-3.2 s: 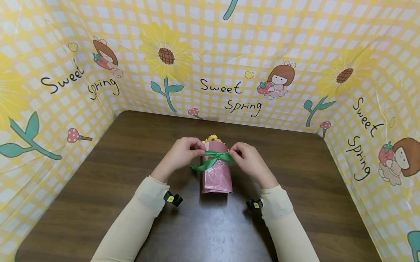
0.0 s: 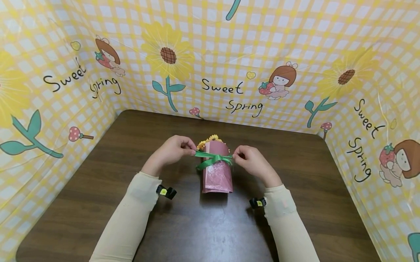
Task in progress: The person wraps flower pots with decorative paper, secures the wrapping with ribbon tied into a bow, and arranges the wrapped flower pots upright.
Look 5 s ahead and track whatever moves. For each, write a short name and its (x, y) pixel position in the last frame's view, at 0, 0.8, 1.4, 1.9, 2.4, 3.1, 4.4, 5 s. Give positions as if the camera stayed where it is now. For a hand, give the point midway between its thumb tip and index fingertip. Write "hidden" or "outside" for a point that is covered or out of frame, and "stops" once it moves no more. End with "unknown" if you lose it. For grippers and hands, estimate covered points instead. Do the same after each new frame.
left hand: (189, 151) (187, 152) (187, 153) (187, 153) (187, 154) (189, 150) (199, 165) (199, 167)
right hand: (227, 157) (227, 158) (228, 159) (228, 159) (228, 159) (227, 158) (222, 166) (220, 168)

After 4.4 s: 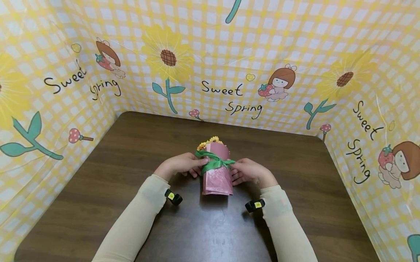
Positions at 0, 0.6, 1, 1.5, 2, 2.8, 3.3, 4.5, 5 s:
pink-wrapped pot of yellow flowers: (217, 168) (215, 168) (216, 164) (219, 155) (220, 147) (221, 144) (222, 145) (222, 148) (222, 150)
left hand: (198, 166) (199, 168) (200, 163) (203, 156) (202, 148) (205, 143) (204, 146) (205, 152) (205, 153)
right hand: (221, 168) (219, 169) (219, 165) (221, 154) (222, 149) (222, 146) (221, 149) (221, 152) (221, 154)

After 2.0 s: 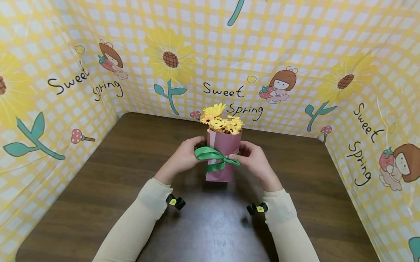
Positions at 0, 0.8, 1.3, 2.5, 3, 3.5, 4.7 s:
green ribbon: (222, 158) (221, 161) (219, 164) (219, 168) (219, 171) (219, 173) (219, 175)
left hand: (204, 149) (207, 144) (205, 147) (206, 153) (207, 154) (207, 156) (208, 159)
right hand: (223, 150) (223, 147) (223, 150) (222, 153) (223, 155) (223, 158) (222, 160)

